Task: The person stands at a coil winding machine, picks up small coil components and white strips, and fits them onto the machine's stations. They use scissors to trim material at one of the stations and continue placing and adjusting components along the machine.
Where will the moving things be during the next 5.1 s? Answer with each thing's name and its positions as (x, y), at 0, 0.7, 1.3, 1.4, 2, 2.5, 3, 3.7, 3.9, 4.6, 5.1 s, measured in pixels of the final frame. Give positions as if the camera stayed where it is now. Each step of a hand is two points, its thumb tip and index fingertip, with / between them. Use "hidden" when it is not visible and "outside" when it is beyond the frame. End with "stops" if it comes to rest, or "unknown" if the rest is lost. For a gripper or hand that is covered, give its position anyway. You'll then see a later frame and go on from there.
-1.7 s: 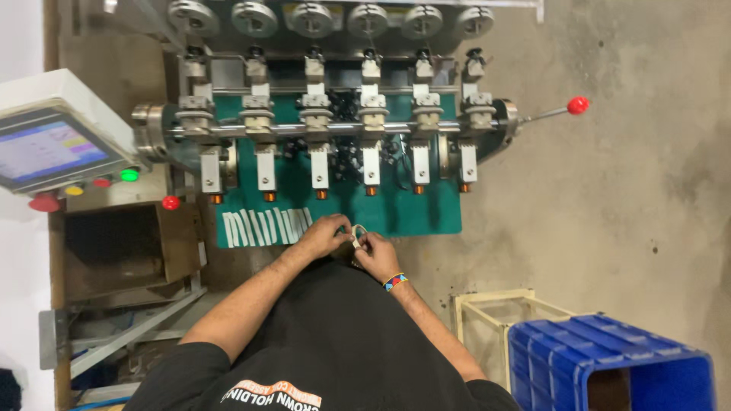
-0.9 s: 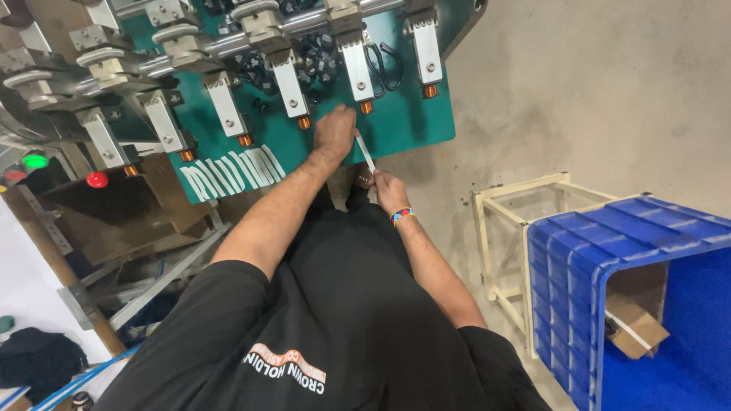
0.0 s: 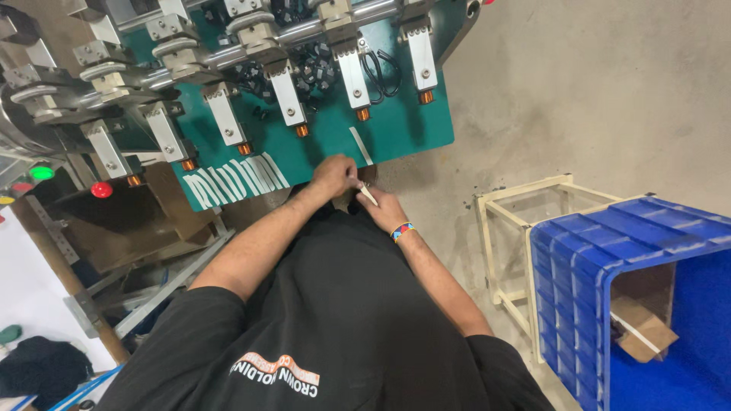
thin tape roll: (370, 200) (364, 195) (360, 192) (360, 193) (359, 200) (349, 203) (348, 188) (347, 209) (341, 193) (339, 209) (331, 199)
white tape strip: (368, 194) (355, 149) stops
white tape strip: hidden (363, 189) (350, 154) stops
white tape strip: hidden hidden hidden hidden (348, 165) (340, 151) stops
white tape strip: hidden hidden hidden hidden hidden (347, 197) (337, 159) (333, 154) stops
white tape strip: hidden hidden hidden hidden hidden hidden hidden (334, 174) (328, 161) stops
left hand: (364, 183)/(354, 174) (353, 185)/(340, 159) (349, 148)/(341, 134) (349, 163)/(339, 138) (338, 141)/(333, 136) (345, 194)/(335, 174) (332, 142)/(328, 137) (327, 151)/(320, 148) (325, 146)/(319, 133) (320, 157)/(313, 151) (329, 206)/(312, 171)
right hand: (360, 191)/(359, 190) (350, 192)/(356, 184) (350, 162)/(349, 177) (347, 165)/(349, 179) (354, 176)/(350, 191) (334, 201)/(337, 191) (343, 173)/(342, 193) (339, 185)/(336, 199) (333, 172)/(333, 190) (332, 184)/(328, 200) (320, 186)/(326, 201)

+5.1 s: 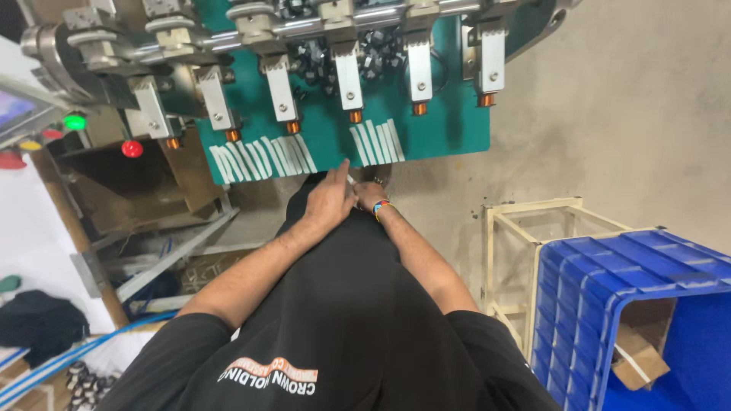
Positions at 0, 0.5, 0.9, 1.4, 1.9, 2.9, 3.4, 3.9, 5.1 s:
thin tape roll: (355, 191) (377, 212) (370, 208) (347, 200) (342, 198) stops
white tape strip: (351, 180) (367, 190) (359, 174) (354, 155) (351, 149) stops
white tape strip: hidden hidden hidden hidden (348, 188) (343, 150) stops
white tape strip: hidden hidden hidden hidden hidden (338, 178) (333, 152) stops
left hand: (355, 198)/(343, 160) (367, 186)/(370, 190) (355, 154)/(351, 148) (353, 147)/(350, 135) (343, 176)/(337, 168) (335, 162)/(327, 157) (327, 154)/(317, 126) (329, 159)/(320, 125) (331, 140)/(326, 135)
right hand: (347, 177)/(349, 192) (377, 205)/(371, 214) (368, 184)/(363, 200) (348, 170)/(347, 188) (339, 188)/(342, 193) (341, 190)/(336, 200) (339, 165)/(340, 181) (336, 171)/(336, 188) (336, 169)/(339, 180)

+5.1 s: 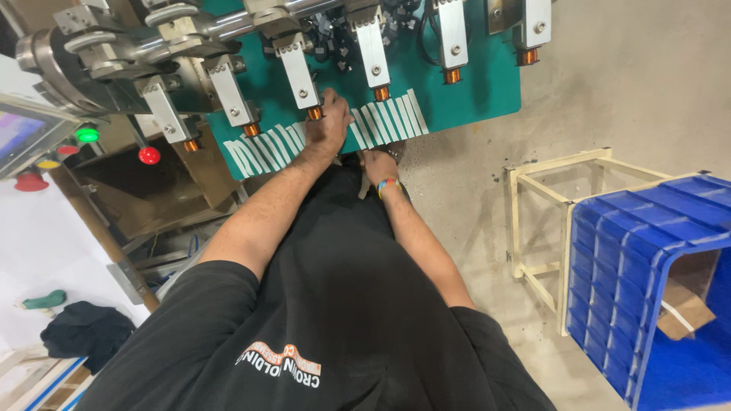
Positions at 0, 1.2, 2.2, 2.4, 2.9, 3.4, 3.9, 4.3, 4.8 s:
black-handled scissors: (432, 37) (432, 37) (432, 37) (432, 37) (432, 37) (432, 37) (432, 37) (485, 64) (572, 109)
thin tape roll: (365, 182) (355, 182) (345, 186) (348, 184) (334, 177) (325, 167) (111, 5) stops
white tape strip: hidden (351, 150) (346, 132) (346, 132) (346, 132) (346, 132) hidden hidden hidden
white tape strip: hidden hidden (348, 152) (342, 138) (338, 136) (338, 136) hidden hidden hidden
white tape strip: hidden hidden hidden hidden (346, 170) (327, 144) hidden hidden hidden
left hand: (350, 119)/(344, 113) (346, 132)/(338, 129) (340, 125)/(335, 123) (339, 111)/(338, 109) (341, 154)/(333, 144) (326, 128)/(314, 109) (297, 173)/(291, 164) (316, 175)/(310, 172) (483, 54)/(481, 60)
right hand: (358, 148)/(361, 160) (360, 164)/(357, 178) (352, 163)/(347, 176) (344, 154)/(347, 172) (337, 173)/(339, 175) (328, 164)/(341, 170) (298, 124)/(286, 90) (435, 28)/(451, 6) (581, 110)/(568, 94)

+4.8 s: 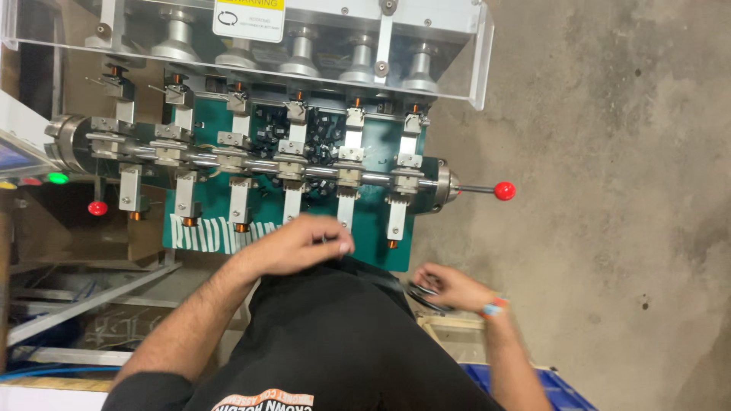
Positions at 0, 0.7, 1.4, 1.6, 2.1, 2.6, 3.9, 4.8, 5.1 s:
black-handled scissors: (420, 292) (457, 171) (416, 164) (396, 170) (350, 159) (352, 158) (273, 165) (237, 152) (217, 147)
left hand: (342, 246)/(346, 247) (422, 141)/(406, 143) (355, 122)/(342, 124) (367, 131)/(353, 135) (309, 122)/(294, 125) (310, 124)/(298, 126) (224, 119)/(214, 120) (208, 111)/(199, 116) (145, 96)/(137, 99)
right hand: (424, 295)/(419, 281) (453, 189)/(458, 149) (417, 188)/(430, 144) (395, 185)/(405, 144) (344, 184)/(362, 136) (343, 185)/(364, 146) (257, 191)/(277, 144) (214, 170)/(233, 128) (186, 171)/(210, 123)

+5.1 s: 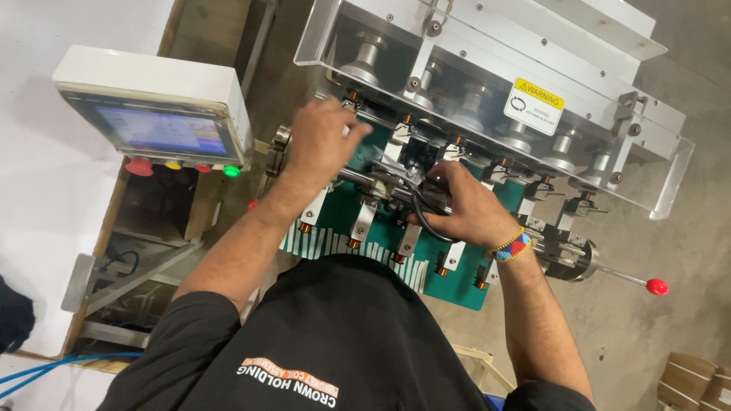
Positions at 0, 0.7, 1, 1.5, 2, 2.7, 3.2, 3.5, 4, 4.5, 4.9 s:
black-handled scissors: (418, 192) (373, 232) (421, 314) hidden hidden (457, 236) stops
copper coil on black bobbin: (483, 285) (483, 285) (483, 285) (483, 285) (483, 285) (495, 286) (445, 336) (421, 314) (420, 321) (451, 300) (407, 307)
left hand: (369, 131)/(355, 129) (335, 122)/(325, 121) (332, 128)/(324, 127) (423, 239)/(422, 227) (536, 284)/(531, 265) (456, 311)/(456, 308) (438, 339)/(452, 328) (413, 317)/(421, 300) (404, 320)/(416, 306) (437, 298)/(435, 280) (402, 313)/(394, 292)
right hand: (414, 218)/(434, 176) (392, 259)/(395, 229) (422, 324)/(428, 314) (468, 244)/(467, 243) (441, 312)/(440, 305) (499, 279)/(483, 277) (444, 314)/(436, 333) (433, 304)/(412, 324) (428, 310)/(421, 312) (424, 318)/(412, 320) (428, 278)/(432, 264)

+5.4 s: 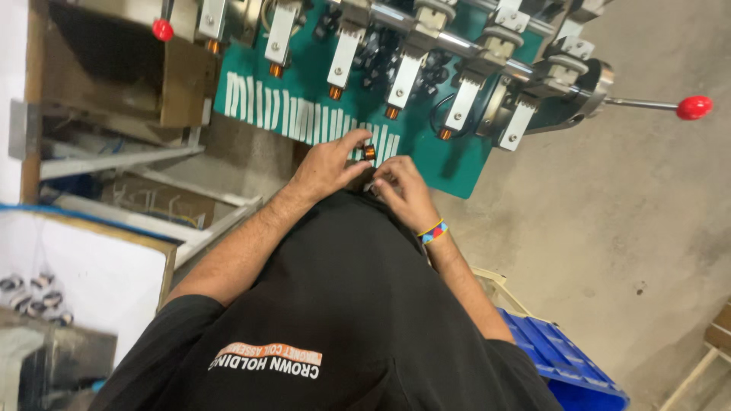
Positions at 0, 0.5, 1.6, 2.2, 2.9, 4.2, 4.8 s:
copper coil on black bobbin: (369, 152) (352, 142) (361, 159) (430, 169) hidden (437, 154) (437, 154)
copper coil on black bobbin: (445, 134) (445, 134) (445, 134) (445, 134) (439, 140) (378, 130) (368, 164)
white tape strip: (372, 183) (360, 159) (369, 163) (428, 168) hidden (440, 154) (440, 154)
left hand: (368, 164)/(368, 131) (349, 156)/(358, 133) (356, 173)/(383, 124) (430, 156)/(425, 130) (396, 165)/(399, 162) (376, 143)/(381, 127) (363, 176)/(358, 146)
right hand: (383, 176)/(384, 169) (360, 176)/(358, 177) (376, 157)/(379, 153) (424, 168)/(428, 159) (444, 129)/(427, 129) (366, 171)/(356, 184) (397, 138)/(398, 128)

